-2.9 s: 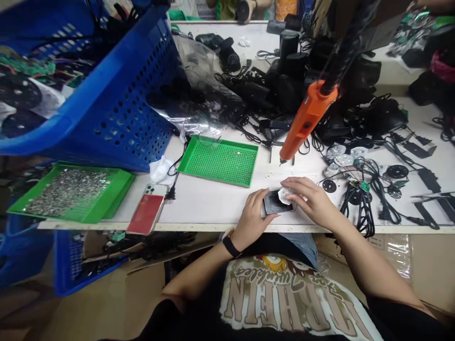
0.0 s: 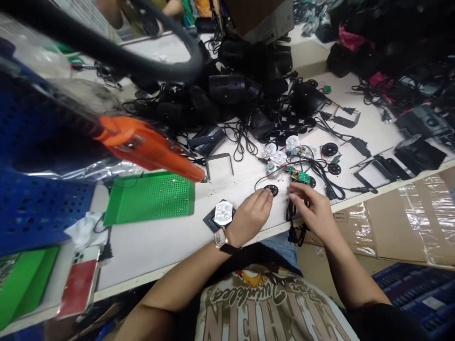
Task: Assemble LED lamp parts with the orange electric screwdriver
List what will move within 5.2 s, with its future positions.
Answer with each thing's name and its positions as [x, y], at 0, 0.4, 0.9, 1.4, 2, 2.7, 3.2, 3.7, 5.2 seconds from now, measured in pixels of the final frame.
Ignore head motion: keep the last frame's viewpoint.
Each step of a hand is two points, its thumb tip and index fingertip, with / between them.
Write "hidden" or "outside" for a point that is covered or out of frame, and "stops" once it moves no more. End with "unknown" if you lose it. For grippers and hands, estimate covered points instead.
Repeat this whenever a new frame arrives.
orange electric screwdriver: [146, 150] [146, 150] [146, 150] [146, 150] [146, 150] [146, 150] [146, 150] [146, 150] [197, 216]
white round LED lens module: [223, 212] [223, 212] [223, 212] [223, 212] [223, 212] [223, 212] [223, 212] [221, 214] [208, 222]
black perforated disc: [271, 190] [249, 210] [229, 224] [222, 227] [244, 220] [265, 212] [268, 215] [219, 219] [200, 227]
left hand: [267, 204]/[274, 195] [243, 228]/[249, 218] [238, 235]/[221, 206] [234, 238]/[214, 212] [253, 232]/[238, 205] [268, 220]/[266, 199] [271, 226]/[269, 207] [230, 226]/[212, 209] [212, 232]/[195, 218]
right hand: [292, 195]/[290, 185] [253, 213]/[252, 202] [234, 225]/[236, 211] [230, 226]/[232, 213] [249, 224]/[251, 209] [265, 216]/[265, 211] [265, 218]/[271, 202] [236, 209]/[241, 190] [157, 230]/[168, 214]

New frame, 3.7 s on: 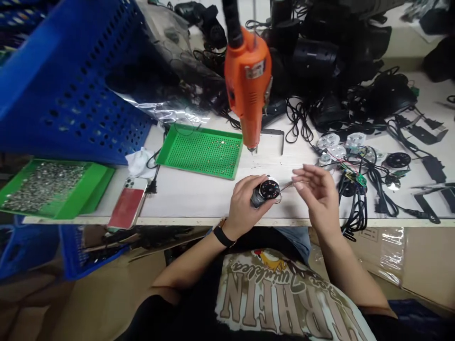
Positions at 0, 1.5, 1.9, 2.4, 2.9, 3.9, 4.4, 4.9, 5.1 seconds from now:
orange electric screwdriver: [248, 87] [298, 171] [289, 186] [304, 191] [301, 216] [327, 214] [351, 187] [343, 184] [342, 184]
black perforated disc: [269, 189] [248, 191] [248, 193] [250, 195] [254, 198] [256, 195] [270, 186] stops
left hand: [276, 200]/[267, 178] [256, 200]/[246, 181] [256, 202]/[248, 183] [259, 204]/[251, 185] [259, 207]/[260, 199] [265, 203]/[260, 183] [277, 196]/[272, 178] stops
right hand: [295, 185]/[304, 168] [260, 172]/[267, 161] [263, 182]/[268, 172] [272, 187]/[278, 170] [287, 207]/[288, 186] [318, 205]/[318, 179] [312, 178]/[311, 188] [303, 176]/[303, 178] [299, 176]/[302, 181]

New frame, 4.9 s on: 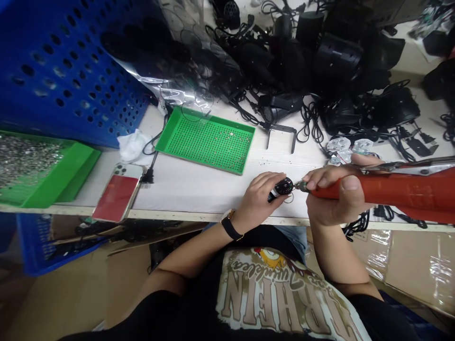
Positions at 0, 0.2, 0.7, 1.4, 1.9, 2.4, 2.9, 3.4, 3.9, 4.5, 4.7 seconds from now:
orange electric screwdriver: hidden hidden hidden [381, 181] [390, 106] [341, 76] stops
white round LED lens module: [280, 191] [280, 192] [280, 192] [281, 191] [278, 188] [306, 153] [332, 142] hidden hidden hidden hidden
black perforated disc: [284, 187] [284, 186] [284, 186] [284, 186] [280, 183] [310, 151] [328, 140] hidden hidden hidden hidden
green circuit board with wires and black power cord: hidden hidden hidden hidden hidden [363, 184] [355, 181] [354, 182] [354, 182] [358, 181] [358, 181]
left hand: [289, 196]/[288, 177] [290, 196]/[288, 177] [289, 195]/[289, 179] [288, 194]/[287, 176] [283, 192]/[285, 169] [302, 163]/[311, 149] [327, 146]/[337, 140] [329, 144]/[333, 143] [322, 144]/[328, 146] [328, 147]/[330, 149] [324, 147]/[332, 142]
right hand: [347, 178]/[346, 180] [342, 177]/[342, 183] [336, 174]/[343, 170] [318, 169]/[323, 164] [342, 154]/[372, 124] [371, 205]/[376, 197] [359, 193]/[360, 180] [357, 190]/[356, 184] [358, 192]/[357, 187] [380, 196]/[378, 195] [378, 187]/[373, 185]

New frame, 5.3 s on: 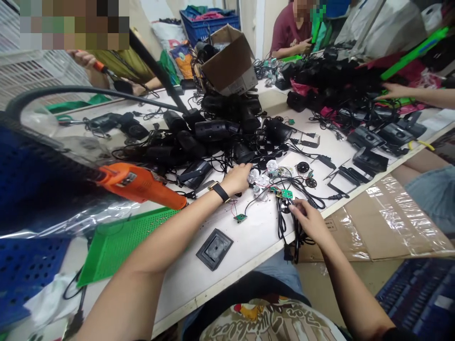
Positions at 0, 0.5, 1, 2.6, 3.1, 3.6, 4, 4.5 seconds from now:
white round LED lens module: [272, 166] [275, 170] [274, 167] [285, 150] [291, 160] [286, 150] [282, 142] [278, 166]
green circuit board with wires and black power cord: [286, 194] [280, 204] [285, 204] [290, 207] stops
left hand: [248, 183]/[255, 168] [277, 180]/[277, 164] [277, 178]/[276, 164] [290, 151]/[285, 147] [291, 176]/[289, 164] unknown
right hand: [291, 207]/[292, 204] [286, 209]/[287, 213] [313, 171]/[311, 168] [307, 175]/[302, 176] [312, 174]/[309, 170] [306, 175]/[303, 173] [301, 175]/[298, 173] [299, 172]/[297, 173]

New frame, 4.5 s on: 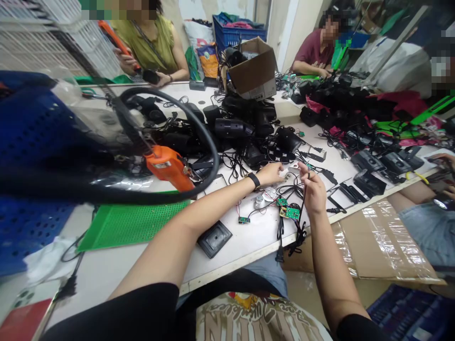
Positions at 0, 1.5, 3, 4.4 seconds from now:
white round LED lens module: [284, 171] [213, 242] [224, 228] [215, 234]
black perforated disc: hidden hidden [225, 241] [213, 248]
left hand: [287, 181]/[285, 170] [212, 249]/[210, 234] [228, 256]/[217, 231] [195, 254]/[192, 251]
right hand: [305, 180]/[303, 181] [298, 209]/[306, 205] [224, 234]/[225, 227] [213, 245]/[213, 254]

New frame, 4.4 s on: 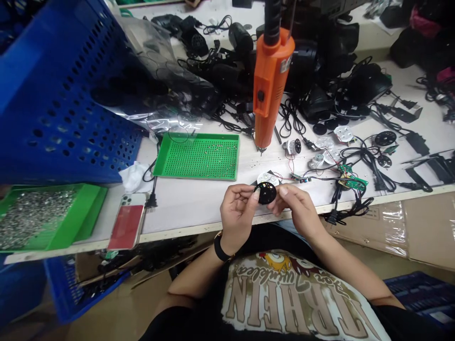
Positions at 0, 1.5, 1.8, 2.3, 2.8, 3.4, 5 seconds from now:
black perforated disc: [266, 193] [270, 203] [267, 202] [264, 201] [257, 198] [268, 199] [226, 190]
left hand: [260, 192]/[253, 189] [264, 206]/[260, 218] [260, 202]/[258, 218] [258, 194]/[253, 208] [249, 192]/[245, 207] [277, 211]/[268, 187] [235, 194]/[226, 184]
right hand: [279, 187]/[272, 197] [267, 198]/[275, 208] [282, 188]/[270, 205] [261, 202]/[269, 211] [265, 205]/[264, 209] [273, 199]/[275, 208] [338, 172]/[342, 168]

